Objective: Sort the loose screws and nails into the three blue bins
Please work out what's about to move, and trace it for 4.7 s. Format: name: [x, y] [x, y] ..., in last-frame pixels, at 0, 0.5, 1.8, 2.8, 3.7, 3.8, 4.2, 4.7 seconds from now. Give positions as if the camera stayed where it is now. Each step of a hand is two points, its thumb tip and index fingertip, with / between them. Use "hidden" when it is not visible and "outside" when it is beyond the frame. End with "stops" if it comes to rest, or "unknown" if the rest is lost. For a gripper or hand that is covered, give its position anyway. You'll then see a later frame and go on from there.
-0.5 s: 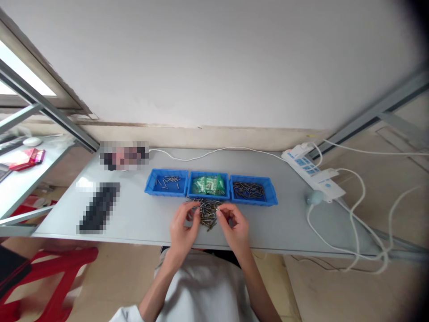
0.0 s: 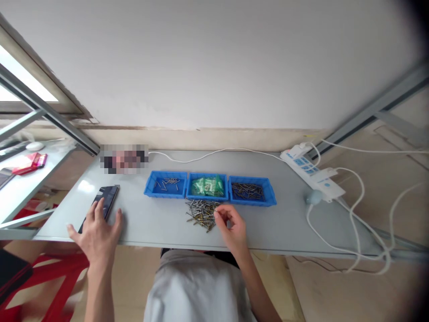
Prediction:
left hand: [121, 208]/[104, 197] [184, 213]/[189, 209] [207, 216]/[210, 215] [207, 214]/[209, 212] [158, 191]/[158, 186] [131, 209]/[130, 202] [85, 221]/[68, 212] [99, 216]/[82, 203]

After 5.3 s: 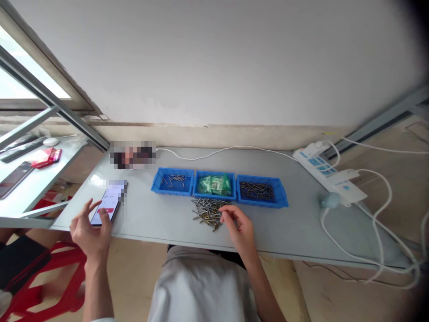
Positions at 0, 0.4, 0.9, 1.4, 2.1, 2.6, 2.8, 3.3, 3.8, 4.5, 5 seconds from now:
silver screw: hidden hidden hidden [223, 213] [221, 212] [219, 212] [217, 211] [217, 211] [197, 195] hidden hidden
left hand: [106, 211]/[91, 200] [166, 211]/[172, 210] [195, 207]/[199, 210] [211, 216]/[214, 215] [216, 214]/[222, 214] [214, 214]/[218, 213] [214, 213]/[217, 213] [215, 214]/[217, 215] [202, 203]/[197, 197] [202, 209]/[202, 212] [195, 202]/[196, 207]
right hand: [224, 212]/[220, 212] [225, 215]/[223, 212] [222, 217]/[220, 217] [227, 215]/[224, 217] [224, 215]/[221, 213] [224, 215]/[221, 209] [222, 215]/[219, 211] [221, 215]/[218, 211] [227, 212]/[221, 210] [223, 223]/[220, 221] [211, 209]/[208, 202]

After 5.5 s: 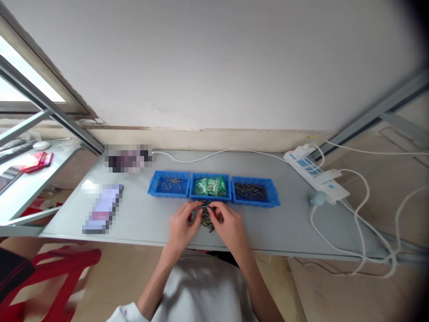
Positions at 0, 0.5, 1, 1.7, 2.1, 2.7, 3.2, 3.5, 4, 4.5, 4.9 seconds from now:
silver screw: [205, 207] [216, 211] [229, 212] [247, 214] [239, 215] [212, 214] [214, 210] [214, 212] [182, 187] hidden hidden
left hand: [199, 210]/[201, 206] [209, 213]/[214, 212] [205, 208]/[208, 207] [204, 208]/[207, 207] [205, 208]/[208, 207] [211, 216]/[215, 215] [209, 212]/[211, 212] [209, 213]/[212, 213] [183, 190]/[179, 191] [189, 205]/[191, 203] [189, 204]/[191, 203]
right hand: [211, 209]/[209, 209] [221, 213]/[219, 213] [244, 217]/[242, 212] [252, 215]/[250, 209] [244, 216]/[242, 218] [216, 215]/[214, 215] [220, 213]/[216, 214] [218, 215]/[214, 212] [219, 213]/[215, 214] [219, 234]/[218, 230] [221, 227]/[220, 229]

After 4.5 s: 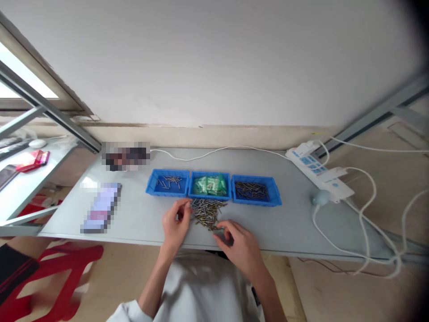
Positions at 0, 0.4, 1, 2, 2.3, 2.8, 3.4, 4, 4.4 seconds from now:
dark screw: [214, 232] [216, 225] [211, 216] [212, 214] [212, 214] [252, 194] hidden hidden hidden
dark screw: hidden hidden hidden hidden hidden hidden [214, 226] [214, 214] [215, 212]
left hand: [188, 204]/[190, 203] [188, 204]/[190, 202] [209, 219]/[213, 219] [210, 215]/[212, 218] [211, 216]/[213, 218] [200, 206]/[202, 206] [200, 206]/[203, 207] [212, 215]/[213, 217] [210, 215]/[213, 215]
right hand: [219, 233]/[217, 229] [220, 226]/[220, 229] [215, 220]/[211, 218] [216, 217]/[214, 214] [215, 218]/[212, 215] [256, 199]/[256, 192] [220, 225]/[217, 228] [217, 216]/[215, 217] [220, 218]/[217, 213]

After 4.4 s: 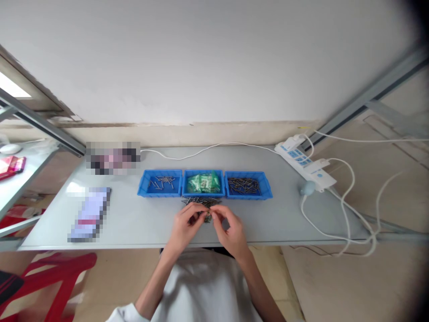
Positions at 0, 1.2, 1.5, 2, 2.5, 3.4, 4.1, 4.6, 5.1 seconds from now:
dark screw: [209, 210] [244, 186] hidden hidden hidden hidden hidden hidden hidden
dark screw: hidden hidden hidden hidden [214, 216] [206, 211] [210, 211] [207, 212] [208, 209]
left hand: [204, 213]/[208, 213] [196, 206]/[199, 204] [193, 203]/[197, 203] [194, 203]/[197, 203] [193, 203]/[197, 203] [203, 213]/[204, 214] stops
right hand: [215, 216]/[211, 211] [247, 188]/[247, 185] [219, 217]/[215, 214] [217, 214]/[213, 212] [219, 217]/[217, 219] [208, 213]/[208, 215] [216, 214]/[212, 213] [213, 217]/[208, 217] [211, 213]/[207, 210]

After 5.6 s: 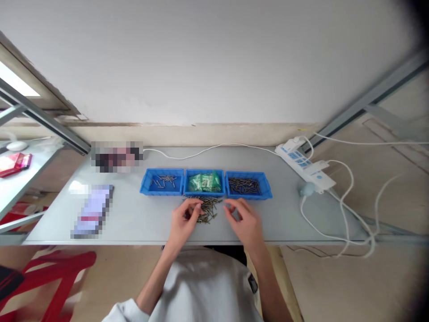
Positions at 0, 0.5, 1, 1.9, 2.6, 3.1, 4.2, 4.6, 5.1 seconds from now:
dark screw: hidden [216, 215] [210, 209] [245, 183] hidden hidden hidden hidden hidden
dark screw: hidden hidden hidden hidden [212, 213] [208, 210] [208, 210] [209, 209] [239, 183]
left hand: [200, 205]/[202, 205] [203, 209]/[205, 207] [205, 213]/[210, 212] [200, 207]/[202, 206] [198, 204]/[200, 205] [205, 210]/[208, 210] [202, 210]/[205, 210] [204, 210]/[206, 211] [202, 208]/[205, 207]
right hand: [228, 206]/[224, 203] [219, 216]/[217, 217] [214, 215]/[212, 209] [249, 187]/[248, 183] [216, 213]/[215, 217] [211, 212]/[211, 216] [215, 216]/[207, 212] [215, 214]/[210, 211] [242, 188]/[241, 183]

